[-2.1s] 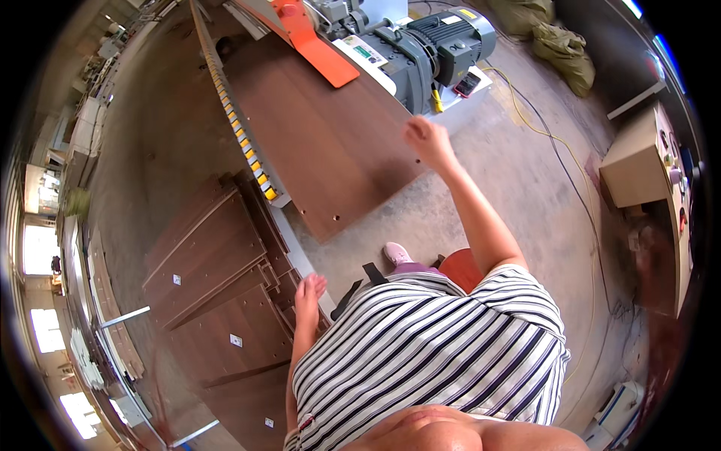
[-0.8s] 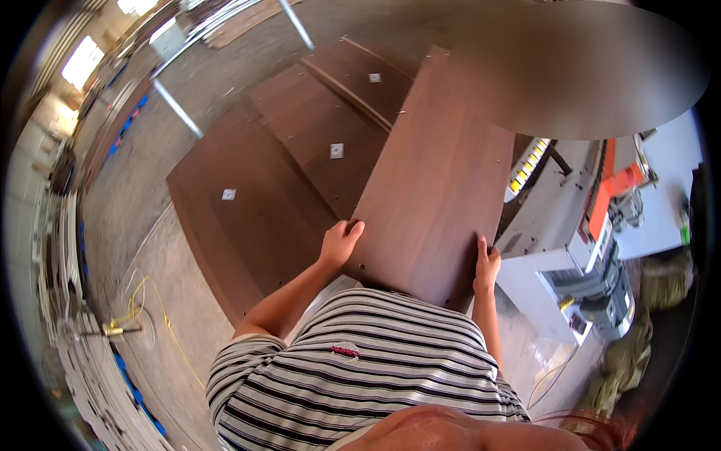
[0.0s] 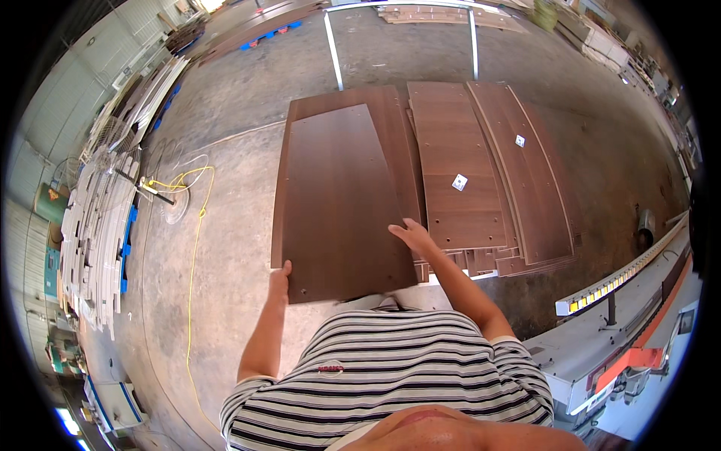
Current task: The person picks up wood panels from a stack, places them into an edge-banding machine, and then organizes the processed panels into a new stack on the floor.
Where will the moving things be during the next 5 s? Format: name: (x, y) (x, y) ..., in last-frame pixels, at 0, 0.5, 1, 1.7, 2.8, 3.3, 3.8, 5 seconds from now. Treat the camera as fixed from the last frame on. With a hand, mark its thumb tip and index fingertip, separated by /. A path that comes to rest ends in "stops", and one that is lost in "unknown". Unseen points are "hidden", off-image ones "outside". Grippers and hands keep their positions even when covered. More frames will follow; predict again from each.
wide brown wood panel: (341, 197) (323, 175) (353, 171) stops
long brown wood panel: hidden hidden hidden (657, 304) (657, 304) (600, 343) (576, 366) (540, 392)
left hand: (288, 260)/(296, 268) (357, 251)/(342, 226) (434, 253)/(440, 222) (431, 243)/(439, 216) (411, 281)/(421, 269) (416, 279)/(423, 270) (435, 280)/(439, 278) (501, 366)/(495, 367)
right hand: (393, 227)/(399, 224) (468, 324)/(467, 327) (443, 387)/(441, 388) (464, 373)/(463, 376) (567, 396)/(562, 390) (572, 403)/(559, 403) (549, 420)/(543, 416) (524, 431)/(509, 431)

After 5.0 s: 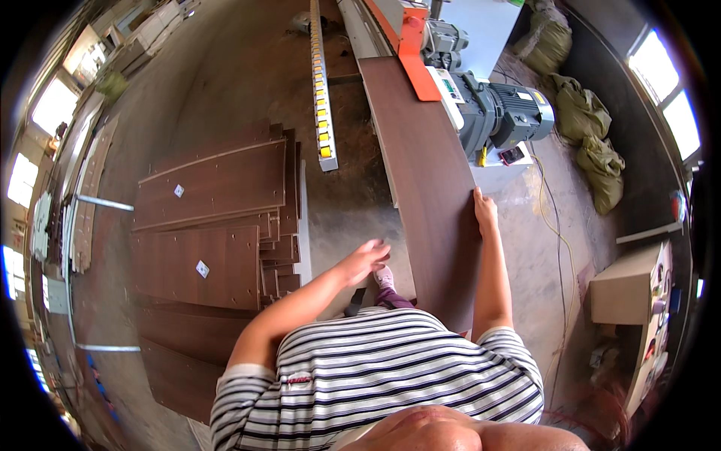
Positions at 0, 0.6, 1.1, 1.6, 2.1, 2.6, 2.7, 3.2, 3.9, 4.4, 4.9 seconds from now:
long brown wood panel: (428, 180) (283, 184) (248, 289) (211, 327) (191, 341) (199, 335) stops
small short brown panel with label: hidden hidden hidden hidden hidden hidden hidden hidden (426, 101) (426, 101) (431, 123)
left hand: (383, 244)/(388, 244) (332, 250)/(334, 246) (270, 315)/(272, 311) (291, 333)/(265, 339) (285, 337)/(265, 351) (288, 337)/(261, 340) (284, 334)/(258, 335) (296, 334)/(264, 336) (276, 338)/(261, 335) (274, 340)/(247, 336) (290, 341)/(266, 342)
right hand: (477, 188)/(476, 202) (359, 162)/(369, 169) (245, 247)/(258, 238) (264, 304)/(267, 291) (249, 336)/(245, 322) (339, 280)/(344, 274) (367, 267)/(374, 262) (399, 270)/(403, 270) (411, 268)/(417, 272) (448, 162)/(442, 168) (445, 135)/(451, 149)

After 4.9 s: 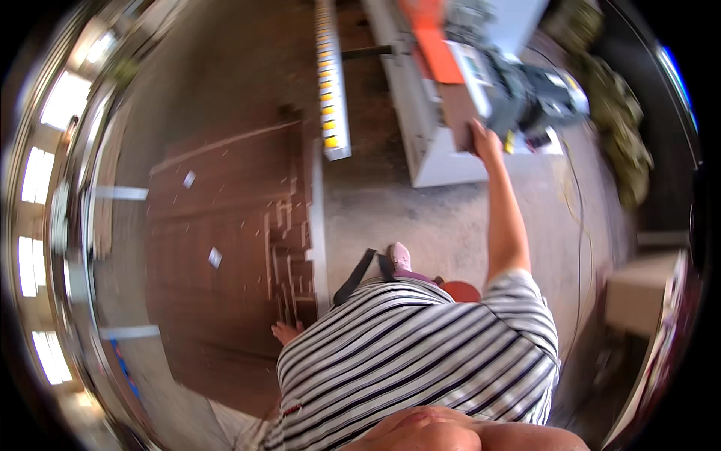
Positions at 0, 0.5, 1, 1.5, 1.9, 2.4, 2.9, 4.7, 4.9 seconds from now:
small short brown panel with label: (456, 107) (303, 202) (237, 287) (225, 271) stops
stool with round red seat: (460, 294) (460, 294) (460, 294) (453, 298) (450, 308) (448, 310) (406, 302) hidden hidden
left hand: (301, 324)/(277, 324) (312, 277)/(312, 266) (242, 304)/(251, 303) (239, 325)/(233, 331) (250, 342)/(239, 345) (254, 338)/(244, 339) (262, 341)/(250, 338) (244, 319)/(233, 321) (244, 319)/(233, 321)
right hand: (472, 122)/(477, 137) (359, 213)/(362, 217) (407, 292)/(408, 291) (430, 294)/(430, 292) (431, 323)/(431, 320) (432, 309)/(431, 305) (424, 271)/(424, 268) (464, 121)/(451, 120) (487, 120)/(467, 115)

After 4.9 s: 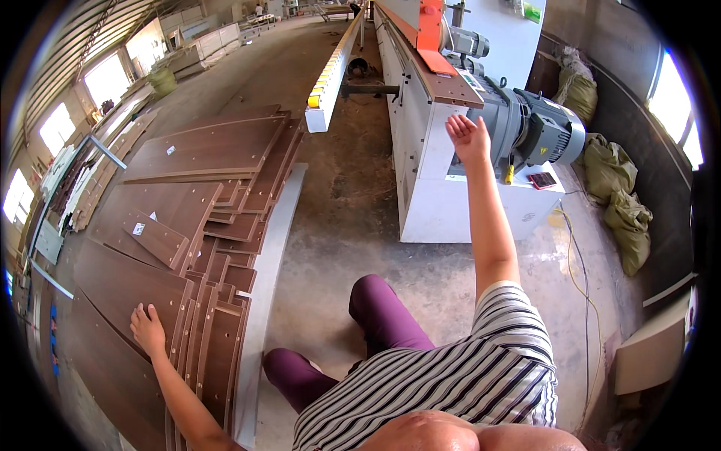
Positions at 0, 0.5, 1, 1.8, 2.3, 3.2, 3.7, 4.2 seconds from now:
narrow brown panel with label and four holes: (445, 81) (454, 95) (470, 125) (228, 258) (144, 318) (131, 294) (126, 310) hidden
left hand: (150, 308)/(139, 306) (149, 308)/(138, 307) (150, 309)/(139, 307) (245, 356)/(250, 315) (173, 358)/(168, 345) (158, 316)/(150, 306) (157, 317)/(143, 307) (172, 393)/(81, 342)
right hand: (478, 118)/(458, 116) (501, 110)/(475, 107) (508, 140)/(499, 143) (278, 260)/(243, 239) (223, 303)/(213, 316) (524, 389)/(485, 415) (447, 267)/(440, 290) (659, 296)/(661, 329)

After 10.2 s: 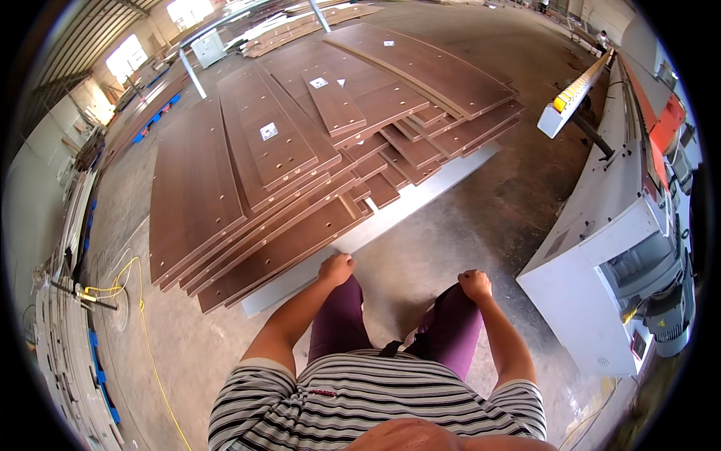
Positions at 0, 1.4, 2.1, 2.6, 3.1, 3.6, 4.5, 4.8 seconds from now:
left hand: (352, 262)/(348, 263) (316, 239)/(344, 248) (316, 241)/(342, 251) (324, 239)/(345, 251) (328, 239)/(346, 251) (316, 241)/(338, 250) (325, 240)/(344, 252) (328, 239)/(345, 252)

